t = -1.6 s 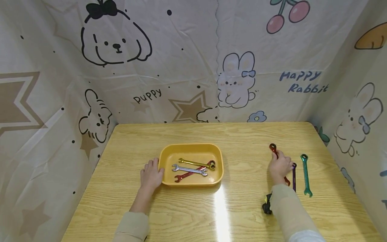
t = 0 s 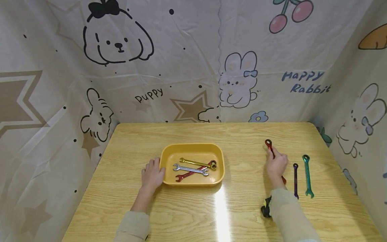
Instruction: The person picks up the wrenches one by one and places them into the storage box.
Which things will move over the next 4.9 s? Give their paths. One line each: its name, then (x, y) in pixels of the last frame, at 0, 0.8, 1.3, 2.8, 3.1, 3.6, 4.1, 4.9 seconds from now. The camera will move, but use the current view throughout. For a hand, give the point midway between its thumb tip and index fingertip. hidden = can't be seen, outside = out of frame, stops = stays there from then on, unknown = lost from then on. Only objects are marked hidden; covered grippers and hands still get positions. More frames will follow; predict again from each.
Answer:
large red ratchet wrench: (276, 162) (266, 155) (257, 152) (222, 150) (216, 151) (208, 152) (202, 153) (196, 155)
right hand: (269, 148) (256, 143) (246, 141) (210, 143) (204, 144) (196, 147) (190, 149) (184, 153)

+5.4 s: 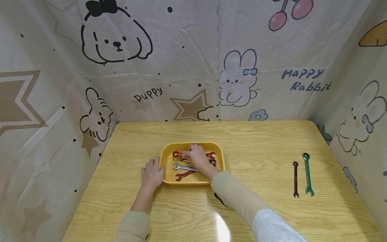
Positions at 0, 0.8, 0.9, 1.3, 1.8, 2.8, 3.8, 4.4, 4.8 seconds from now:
right hand: (183, 154) (183, 156) (183, 156) (183, 157) (182, 157) (182, 157) (186, 154) (199, 148) (211, 145)

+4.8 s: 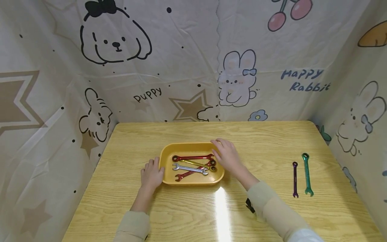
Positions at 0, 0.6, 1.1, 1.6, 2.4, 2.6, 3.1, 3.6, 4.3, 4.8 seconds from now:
right hand: (211, 145) (230, 144) (244, 145) (259, 147) (277, 154) (281, 156) (289, 162) (293, 166) stops

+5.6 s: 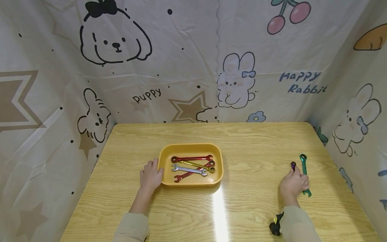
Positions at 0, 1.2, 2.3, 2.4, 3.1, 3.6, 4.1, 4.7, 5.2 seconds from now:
purple ratchet wrench: (293, 179) (290, 172) (271, 163) (269, 162) (252, 159) (238, 157) (225, 158) (210, 161) (202, 164)
right hand: (291, 167) (285, 159) (262, 150) (260, 149) (242, 148) (228, 147) (213, 149) (200, 152) (192, 157)

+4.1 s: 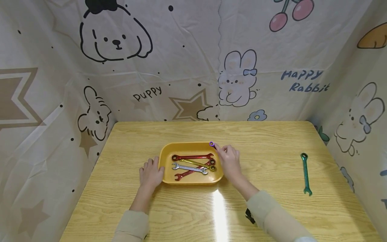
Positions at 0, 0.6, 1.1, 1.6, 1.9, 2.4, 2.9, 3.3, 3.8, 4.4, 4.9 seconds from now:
purple ratchet wrench: (226, 157) (211, 160) (203, 162) (199, 165) (197, 166) (194, 169) (192, 171) (190, 175) stops
right hand: (214, 147) (200, 151) (192, 155) (187, 159) (185, 161) (182, 165) (179, 168) (178, 172) (178, 174) stops

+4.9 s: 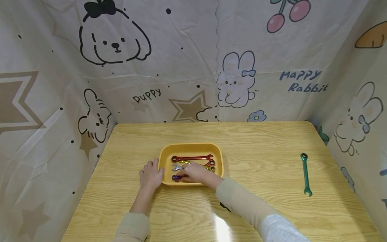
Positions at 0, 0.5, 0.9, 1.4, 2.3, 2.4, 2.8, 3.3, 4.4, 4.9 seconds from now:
right hand: (179, 177) (179, 177) (179, 171) (182, 164) (200, 149) (204, 147) (216, 145) (228, 142) (265, 143) (280, 145)

